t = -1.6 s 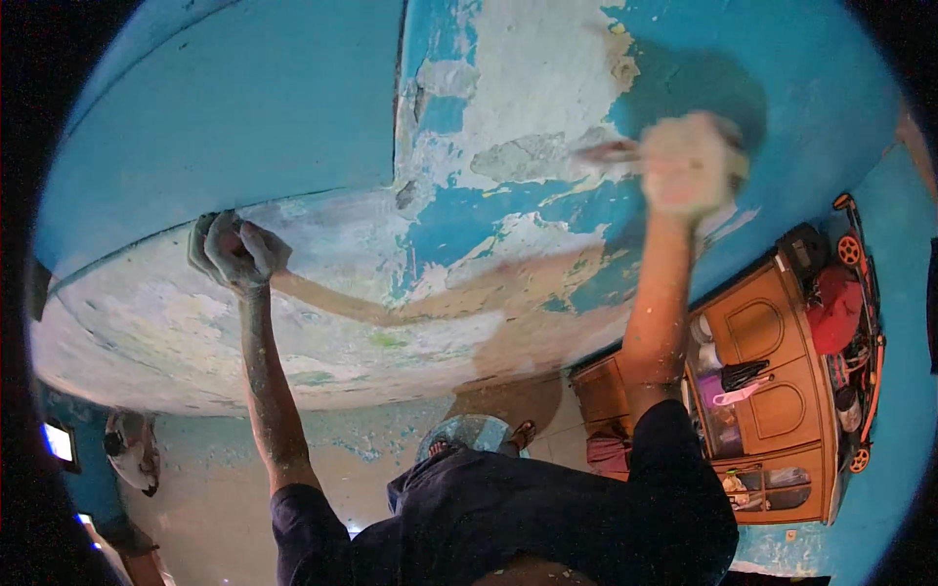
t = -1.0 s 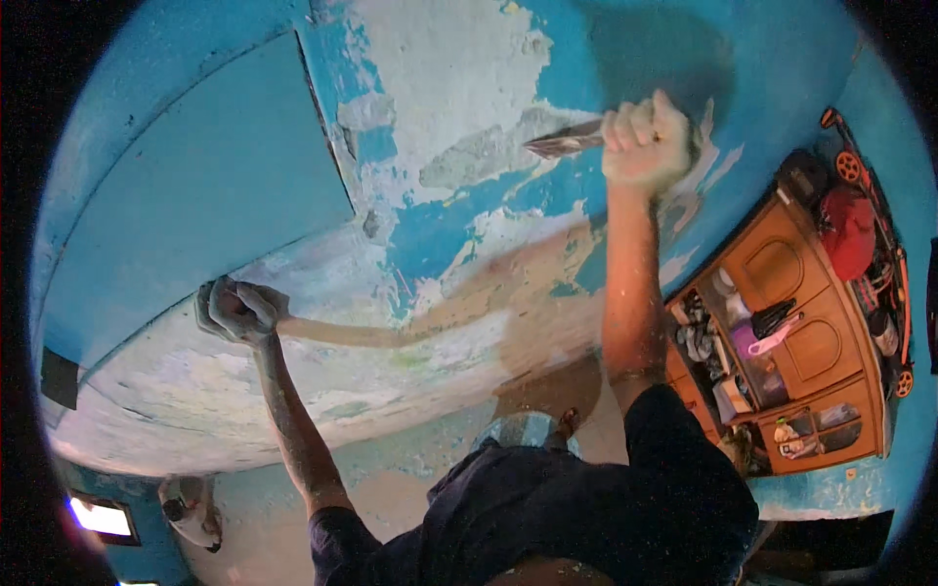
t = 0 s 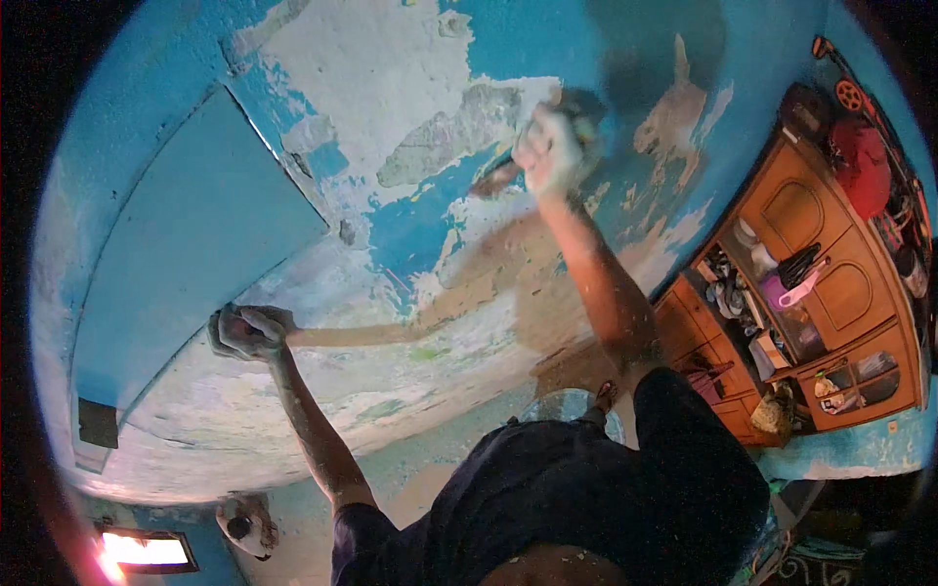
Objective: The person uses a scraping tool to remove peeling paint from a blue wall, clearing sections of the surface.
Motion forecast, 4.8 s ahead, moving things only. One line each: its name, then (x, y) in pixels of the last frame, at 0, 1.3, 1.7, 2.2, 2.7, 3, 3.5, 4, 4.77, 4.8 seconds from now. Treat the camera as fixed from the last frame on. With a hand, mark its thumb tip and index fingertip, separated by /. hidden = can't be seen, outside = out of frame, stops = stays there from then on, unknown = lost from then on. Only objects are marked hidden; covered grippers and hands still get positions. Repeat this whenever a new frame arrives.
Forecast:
metal paint scraper: (501, 174) (442, 171) (475, 156) (495, 155) (464, 155) (439, 160) (413, 170) (400, 126) (351, 229) (372, 256)
left hand: (242, 309)/(226, 312) (243, 312)/(226, 313) (244, 312)/(226, 315) (240, 312)/(225, 313) (243, 311)/(227, 314) (244, 314)/(228, 316) (243, 312)/(227, 314) (244, 312)/(228, 314) (263, 316)/(240, 319) (272, 318)/(247, 321)
right hand: (581, 96)/(581, 130) (518, 91)/(522, 118) (535, 97)/(536, 135) (594, 107)/(590, 144) (518, 111)/(522, 143) (515, 86)/(521, 121) (490, 101)/(495, 135) (450, 45)/(462, 73) (365, 182)/(393, 179) (378, 236)/(401, 228)

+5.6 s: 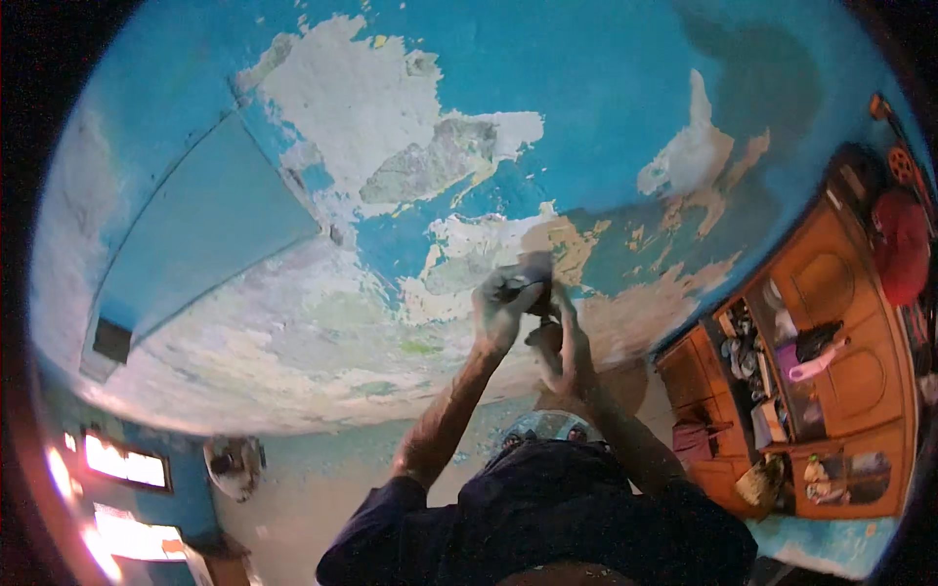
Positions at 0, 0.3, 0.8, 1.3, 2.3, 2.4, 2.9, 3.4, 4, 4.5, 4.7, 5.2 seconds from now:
metal paint scraper: (536, 297) (588, 295) (557, 311) (480, 266) (470, 229) (463, 238) (465, 254) (447, 210) (452, 253) (462, 244) (469, 237) (482, 243)
left hand: (533, 288)/(530, 275) (463, 215)/(409, 184) (489, 272)/(466, 259) (477, 266)/(487, 262) (458, 241)/(476, 242) (455, 245)/(472, 248) (457, 259)/(467, 266) (449, 231)/(455, 244) (453, 260)/(462, 269) (463, 258)/(465, 261) (466, 253)/(464, 252) (477, 257)/(477, 261)
right hand: (539, 340)/(557, 293) (592, 327)/(600, 290) (569, 340)/(567, 303) (497, 312)/(498, 264) (518, 251)/(483, 223) (510, 257)/(474, 233) (479, 304)/(479, 266) (448, 277)/(459, 239) (454, 301)/(463, 268) (445, 295)/(463, 264) (440, 292)/(464, 264) (456, 291)/(482, 264)

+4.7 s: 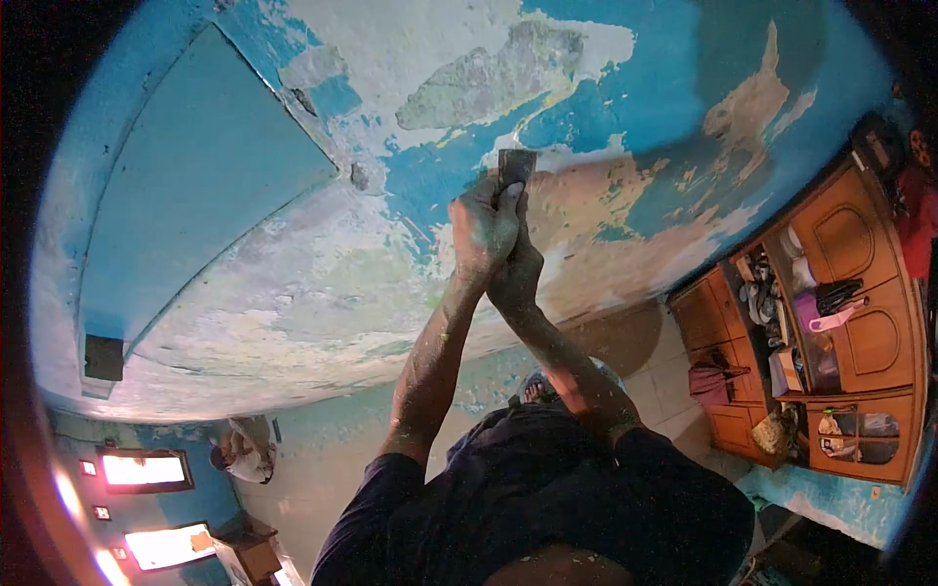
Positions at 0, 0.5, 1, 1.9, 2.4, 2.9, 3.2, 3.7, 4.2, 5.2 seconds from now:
metal paint scraper: (516, 173) (531, 180) (534, 169) (533, 144) (546, 152) (549, 133) (540, 130) stops
left hand: (513, 191)/(510, 190) (524, 196)/(523, 200) (535, 184)/(534, 189) (541, 154)/(547, 166) (549, 168)/(560, 168) (553, 143)/(563, 160) (540, 145)/(551, 156) (542, 145)/(558, 149) (542, 145)/(559, 153) (539, 144)/(552, 152)
right hand: (485, 238)/(510, 204) (503, 236)/(533, 204) (514, 225)/(533, 197) (554, 209)/(561, 157) (565, 205)/(573, 148) (572, 196)/(569, 130) (554, 205)/(563, 131) (558, 209)/(562, 135) (561, 204)/(562, 135) (554, 212)/(559, 136)

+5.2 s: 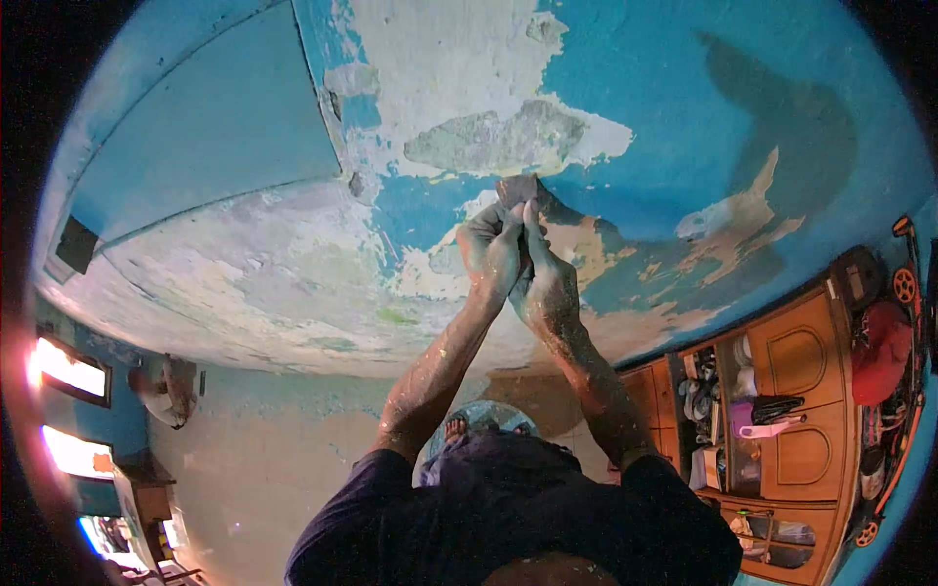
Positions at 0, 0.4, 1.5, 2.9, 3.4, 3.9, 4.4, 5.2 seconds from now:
metal paint scraper: (517, 195) (521, 199) (556, 182) (564, 188) (591, 167) (571, 198) (560, 187) (555, 143)
left hand: (517, 206)/(527, 216) (518, 206)/(528, 217) (550, 189)/(550, 205) (566, 199)/(560, 222) (585, 189)/(580, 206) (565, 211)/(559, 232) (562, 194)/(562, 214) (547, 167)/(553, 175)
right hand: (511, 269)/(537, 204) (511, 265)/(538, 205) (519, 235)/(545, 201) (534, 251)/(571, 208) (557, 235)/(584, 199) (545, 260)/(583, 213) (548, 254)/(582, 200) (526, 231)/(568, 171)

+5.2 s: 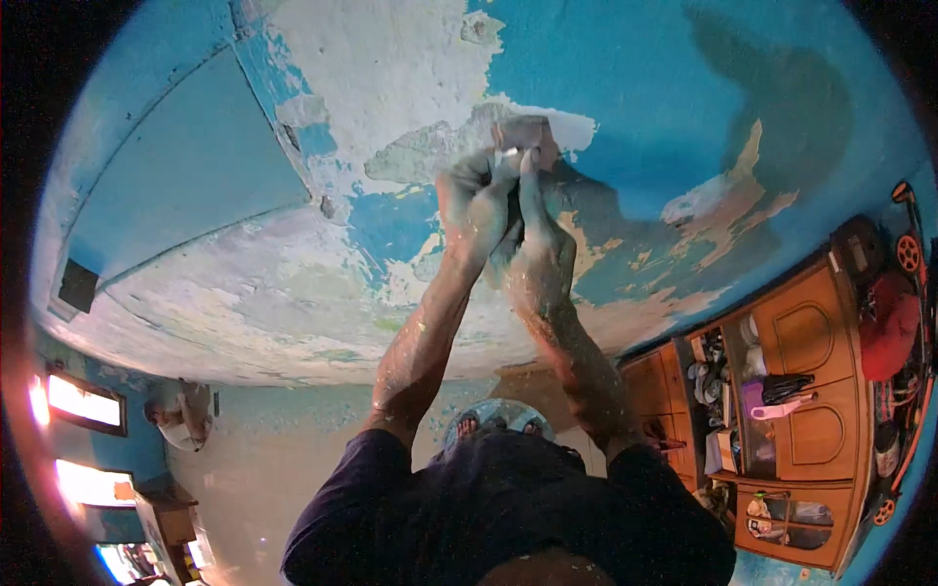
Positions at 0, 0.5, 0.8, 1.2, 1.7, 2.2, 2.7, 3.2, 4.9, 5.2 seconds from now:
metal paint scraper: (522, 139) (499, 129) (518, 177) (546, 172) (550, 171) (562, 165) (547, 189) (552, 186) (582, 145) (570, 161)
left hand: (517, 165)/(524, 173) (498, 149)/(508, 152) (515, 187)/(515, 193) (545, 187)/(537, 204) (546, 191)/(543, 205) (559, 181)/(559, 194) (546, 203)/(540, 222) (554, 186)/(546, 203) (577, 170)/(576, 191) (559, 189)/(555, 207)
right hand: (502, 233)/(538, 168) (490, 223)/(525, 148) (492, 245)/(535, 188) (526, 237)/(564, 193) (526, 245)/(567, 192) (534, 237)/(579, 188) (529, 251)/(570, 201) (531, 246)/(572, 195) (545, 236)/(601, 175) (535, 246)/(580, 195)

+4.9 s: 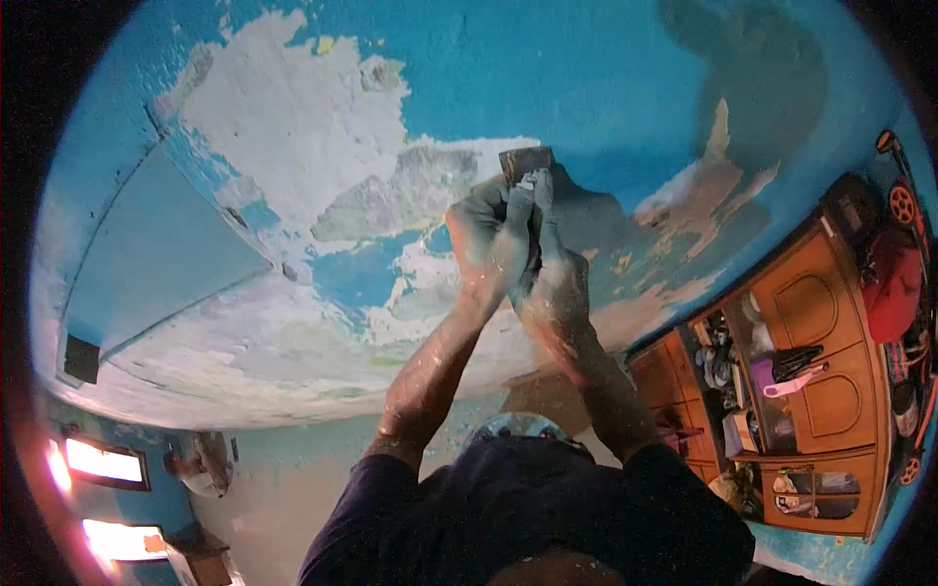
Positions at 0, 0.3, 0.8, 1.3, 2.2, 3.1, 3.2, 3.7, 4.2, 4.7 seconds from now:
metal paint scraper: (526, 167) (519, 185) (527, 184) (540, 183) (548, 160) (544, 176) (551, 132) (533, 199) stops
left hand: (525, 195)/(528, 216) (511, 216)/(511, 235) (526, 206)/(520, 231) (530, 208)/(527, 217) (554, 182)/(553, 211) (547, 181)/(549, 207) (553, 159)/(558, 183) (527, 216)/(520, 243) (529, 222)/(527, 243) (525, 226)/(528, 237)
right hand: (505, 268)/(551, 195) (498, 278)/(534, 219) (510, 266)/(548, 207) (514, 261)/(552, 198) (531, 267)/(577, 188) (532, 262)/(567, 193) (533, 276)/(570, 206) (512, 278)/(552, 211) (514, 283)/(552, 218) (512, 279)/(552, 220)

